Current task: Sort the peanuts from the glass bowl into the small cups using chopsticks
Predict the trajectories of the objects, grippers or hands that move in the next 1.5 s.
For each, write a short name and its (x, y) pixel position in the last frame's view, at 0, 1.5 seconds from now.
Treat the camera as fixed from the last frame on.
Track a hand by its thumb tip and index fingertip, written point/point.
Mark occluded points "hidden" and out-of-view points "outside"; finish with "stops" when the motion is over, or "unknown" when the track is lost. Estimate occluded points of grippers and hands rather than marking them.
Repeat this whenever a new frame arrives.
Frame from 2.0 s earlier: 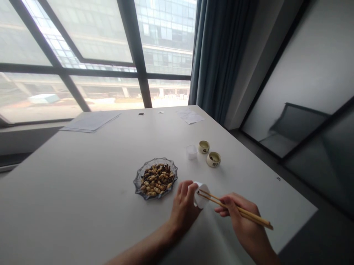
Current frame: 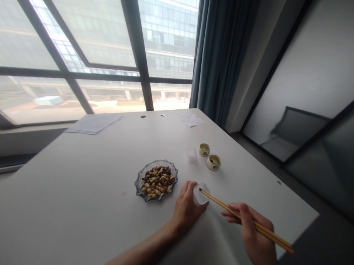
pair of wooden chopsticks: (243, 219) (249, 173)
translucent plastic cup: (201, 194) (200, 167)
left hand: (203, 202)/(200, 187) (209, 187)/(203, 175)
right hand: (240, 203)/(229, 208) (247, 161)/(238, 164)

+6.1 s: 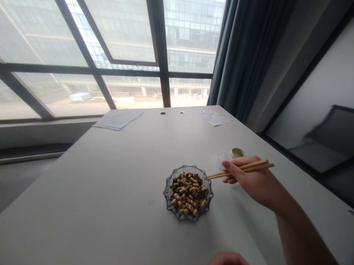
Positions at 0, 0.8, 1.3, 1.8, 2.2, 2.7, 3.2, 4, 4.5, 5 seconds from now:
pair of wooden chopsticks: (240, 170) (289, 158) (265, 158) (225, 175) (223, 175) (221, 176) (221, 175) (230, 172) (302, 158) (284, 157)
right hand: (221, 161)/(225, 173) (271, 149)/(276, 155) (244, 148)/(243, 158) (211, 174)/(215, 184) (210, 174)/(213, 184) (208, 174)/(211, 184) (207, 174)/(210, 183) (216, 166)/(221, 180) (279, 147)/(283, 156) (268, 148)/(274, 155)

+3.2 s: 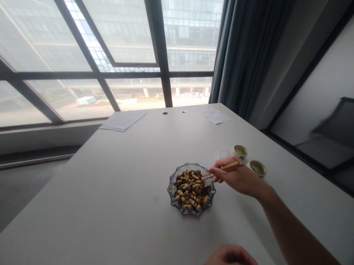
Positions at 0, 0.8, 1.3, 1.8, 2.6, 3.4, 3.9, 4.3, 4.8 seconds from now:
pair of wooden chopsticks: (222, 171) (230, 168) (304, 152) (286, 152) (227, 170) (223, 173) (298, 164) (282, 152) (297, 150)
right hand: (208, 170)/(212, 179) (216, 163)/(222, 176) (280, 143)/(284, 151) (270, 144)/(276, 151) (212, 167)/(220, 179) (208, 171)/(222, 183) (265, 157)/(270, 169) (267, 146)/(273, 152) (268, 142)/(273, 151)

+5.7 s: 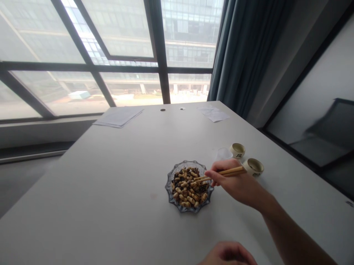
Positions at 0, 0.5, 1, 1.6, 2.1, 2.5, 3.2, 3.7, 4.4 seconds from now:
pair of wooden chopsticks: (220, 175) (223, 180) (218, 174) (256, 162) (289, 148) (292, 151) (221, 173) (216, 176) (288, 150)
right hand: (206, 170)/(213, 183) (205, 175)/(211, 188) (202, 172)/(207, 180) (234, 155)/(238, 167) (271, 139)/(279, 146) (270, 143)/(279, 149) (206, 172)/(210, 181) (201, 174)/(209, 186) (263, 141)/(266, 152)

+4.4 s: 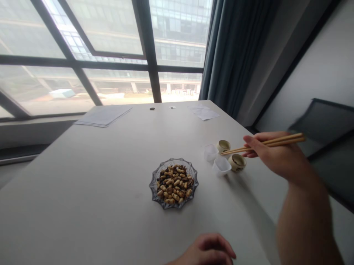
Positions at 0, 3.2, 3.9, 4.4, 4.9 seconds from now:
pair of wooden chopsticks: (263, 145) (212, 163) (264, 145) (264, 141) hidden
left hand: (230, 262)/(232, 260) (231, 261)/(233, 249) unknown
right hand: (241, 137)/(244, 147) (197, 159)/(205, 172) (249, 138)/(256, 143) (246, 135)/(249, 142) unknown

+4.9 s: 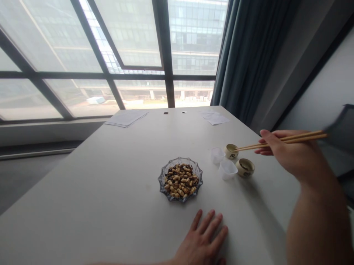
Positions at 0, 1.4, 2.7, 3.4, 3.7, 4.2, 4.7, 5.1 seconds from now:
pair of wooden chopsticks: hidden (220, 186) (245, 182) (295, 178) (291, 178) (277, 189) (216, 189) (215, 190)

